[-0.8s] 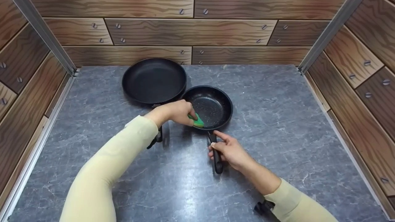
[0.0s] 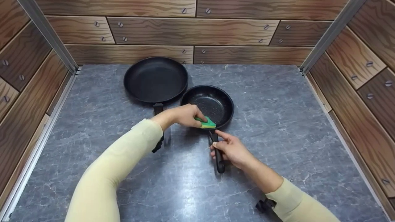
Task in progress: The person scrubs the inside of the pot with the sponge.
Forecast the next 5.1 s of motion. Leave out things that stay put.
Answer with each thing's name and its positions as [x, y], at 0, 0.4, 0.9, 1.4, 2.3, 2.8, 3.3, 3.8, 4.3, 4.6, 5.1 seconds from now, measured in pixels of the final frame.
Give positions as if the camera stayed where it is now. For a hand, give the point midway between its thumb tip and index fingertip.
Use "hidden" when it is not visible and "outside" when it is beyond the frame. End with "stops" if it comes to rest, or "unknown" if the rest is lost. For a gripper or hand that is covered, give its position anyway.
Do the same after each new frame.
green and yellow sponge: [206, 123] [209, 123] [213, 121] [217, 118] [219, 113] [220, 111] [218, 106] [214, 102] [211, 99] [208, 98] [205, 97]
left hand: [210, 127] [213, 127] [217, 126] [220, 124] [222, 120] [223, 118] [222, 115] [219, 110] [215, 107] [213, 106] [210, 106]

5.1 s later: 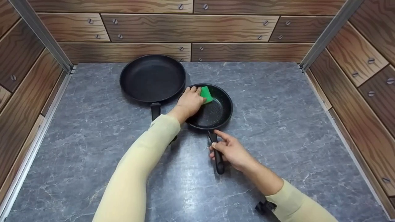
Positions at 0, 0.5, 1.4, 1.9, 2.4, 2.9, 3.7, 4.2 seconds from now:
green and yellow sponge: [204, 96] [201, 97] [198, 104] [198, 111] [201, 114] [206, 118] [214, 115] [216, 109]
left hand: [208, 105] [204, 105] [202, 111] [202, 116] [206, 122] [209, 125] [217, 122] [220, 117]

